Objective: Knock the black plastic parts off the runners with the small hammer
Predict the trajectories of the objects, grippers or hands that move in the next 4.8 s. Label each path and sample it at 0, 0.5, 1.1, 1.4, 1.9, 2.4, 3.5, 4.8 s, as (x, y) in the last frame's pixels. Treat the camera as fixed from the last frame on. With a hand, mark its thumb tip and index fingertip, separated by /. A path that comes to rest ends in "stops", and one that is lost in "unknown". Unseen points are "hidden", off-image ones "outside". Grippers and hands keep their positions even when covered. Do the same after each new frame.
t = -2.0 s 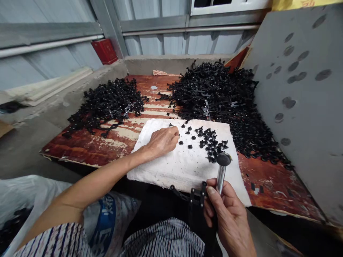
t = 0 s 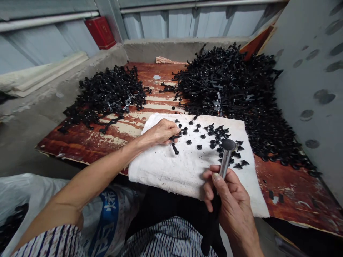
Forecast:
small hammer with yellow and black tips: (221, 182) (220, 183) (228, 187) (219, 149) (207, 143) (211, 140) (215, 162) (229, 184)
black plastic scissor linkage: (174, 138) (173, 139) (173, 138) (173, 137) (173, 139) (172, 139) (187, 150) (180, 141)
left hand: (178, 130)/(177, 136) (178, 130)/(176, 136) (178, 131)/(174, 137) (179, 131)/(173, 137) (176, 133)/(176, 137) (176, 134)/(175, 138) (190, 145)/(182, 143) (184, 138)/(179, 137)
right hand: (213, 171)/(211, 169) (213, 172)/(211, 168) (221, 168)/(212, 160) (216, 151)/(206, 127) (210, 148)/(197, 129) (214, 143)/(200, 124) (197, 142)/(203, 144) (218, 163)/(214, 167)

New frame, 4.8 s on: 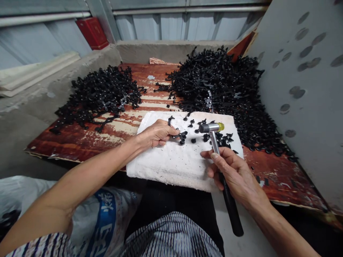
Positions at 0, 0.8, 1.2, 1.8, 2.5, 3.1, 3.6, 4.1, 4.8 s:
small hammer with yellow and black tips: (221, 170) (221, 169) (216, 153) (216, 148) (213, 149) (235, 174) stops
black plastic scissor linkage: (176, 136) (176, 135) (176, 136) (176, 136) (176, 136) (185, 151) (188, 152) stops
left hand: (179, 133)/(174, 132) (179, 133)/(174, 130) (178, 133)/(173, 130) (179, 134)/(175, 131) (179, 134)/(175, 131) (190, 143)/(185, 149) stops
right hand: (210, 151)/(207, 156) (211, 151)/(208, 158) (215, 152)/(205, 138) (216, 151)/(203, 132) (214, 153)/(201, 135) (226, 162)/(222, 151) stops

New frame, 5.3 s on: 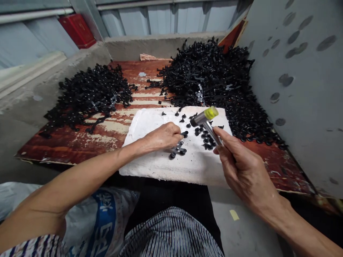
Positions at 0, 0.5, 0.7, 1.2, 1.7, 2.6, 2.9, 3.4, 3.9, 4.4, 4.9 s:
small hammer with yellow and black tips: (225, 153) (212, 148) (229, 147) (224, 149) (214, 158) (224, 169) (224, 169) (224, 169) (228, 148) (214, 137) (225, 130)
black plastic scissor linkage: (176, 147) (176, 147) (177, 147) (177, 148) (186, 157) (184, 130) (184, 130) (184, 131) (185, 129) (183, 130) (181, 131)
left hand: (181, 139)/(175, 143) (181, 138)/(175, 144) (181, 139)/(175, 144) (180, 139)/(174, 144) (186, 142)/(181, 144) (186, 125)/(181, 131) (186, 126)/(182, 131) (185, 126)/(182, 131) (186, 125)/(180, 129) (186, 126)/(179, 131) (182, 129)/(177, 133)
right hand: (220, 150)/(210, 129) (219, 151)/(204, 127) (222, 150)/(208, 125) (217, 151)/(203, 130) (199, 144)/(206, 149) (213, 150)/(210, 156) (214, 150)/(212, 155) (213, 150)/(211, 155) (221, 140)/(213, 126) (216, 138)/(203, 122) (222, 128)/(209, 110)

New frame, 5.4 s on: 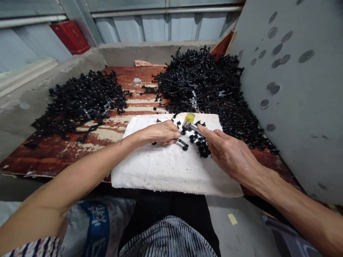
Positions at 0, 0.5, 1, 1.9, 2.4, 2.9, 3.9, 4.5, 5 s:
small hammer with yellow and black tips: (211, 143) (212, 144) (256, 153) (247, 153) (248, 158) (249, 159) (251, 161) (250, 158) (249, 158)
black plastic scissor linkage: (176, 138) (178, 138) (121, 95) hidden hidden hidden hidden hidden hidden
black plastic scissor linkage: hidden hidden hidden (159, 105) (160, 129) (167, 130) (175, 142) (162, 137) (161, 137)
left hand: (178, 137)/(171, 143) (179, 137)/(173, 142) (125, 94)/(124, 96) (158, 103)/(162, 101) (170, 124)/(166, 125) (178, 125)/(174, 128) (180, 145)/(179, 141) (168, 134)/(164, 134) (167, 134)/(163, 135)
right hand: (213, 142)/(198, 126) (213, 145)/(200, 129) (237, 140)/(244, 140) (237, 142)/(235, 141) (235, 144)/(238, 143) (237, 145)/(238, 141) stops

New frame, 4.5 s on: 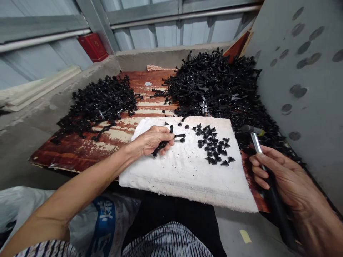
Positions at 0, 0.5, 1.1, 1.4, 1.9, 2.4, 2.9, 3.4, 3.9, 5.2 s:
small hammer with yellow and black tips: (265, 169) (264, 169) (264, 169) (262, 170) (212, 153) (211, 150) (208, 152) (218, 173) (217, 172) (216, 168)
black plastic scissor linkage: (168, 140) (167, 141) (168, 140) (167, 140) (167, 139) (168, 140) (167, 141) (175, 129) stops
left hand: (175, 137)/(171, 137) (174, 138)/(170, 139) (174, 139)/(170, 139) (173, 139)/(170, 139) (172, 138)/(170, 139) (172, 139)/(169, 139) (172, 138)/(169, 141) (173, 128)/(168, 132) stops
right hand: (252, 154)/(252, 150) (250, 155)/(252, 150) (252, 154)/(252, 150) (248, 155)/(250, 150) (209, 155)/(197, 137) (211, 152)/(196, 130) (210, 157)/(196, 139) (207, 163)/(205, 150) (210, 163)/(204, 151) (208, 159)/(203, 146)

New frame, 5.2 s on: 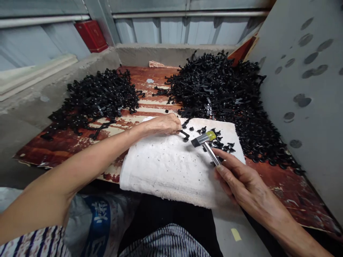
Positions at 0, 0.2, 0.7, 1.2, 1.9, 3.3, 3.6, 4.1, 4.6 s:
small hammer with yellow and black tips: (224, 174) (223, 150) (213, 133) (208, 136) (218, 156) (232, 186) (231, 183) (231, 183) (233, 164)
black plastic scissor linkage: (180, 131) (179, 131) (179, 130) (179, 131) (194, 151) (187, 134) stops
left hand: (178, 131)/(173, 132) (177, 130)/(172, 132) (177, 130)/(172, 131) (176, 131)/(172, 132) (191, 140)/(188, 140) (190, 129)/(188, 133) stops
right hand: (217, 164)/(209, 150) (215, 146)/(207, 129) (209, 133)/(199, 116) (209, 135)/(197, 120) (198, 137)/(204, 139) (229, 164)/(224, 165) (228, 164)/(225, 164) (228, 164)/(224, 164) (226, 153)/(219, 137)

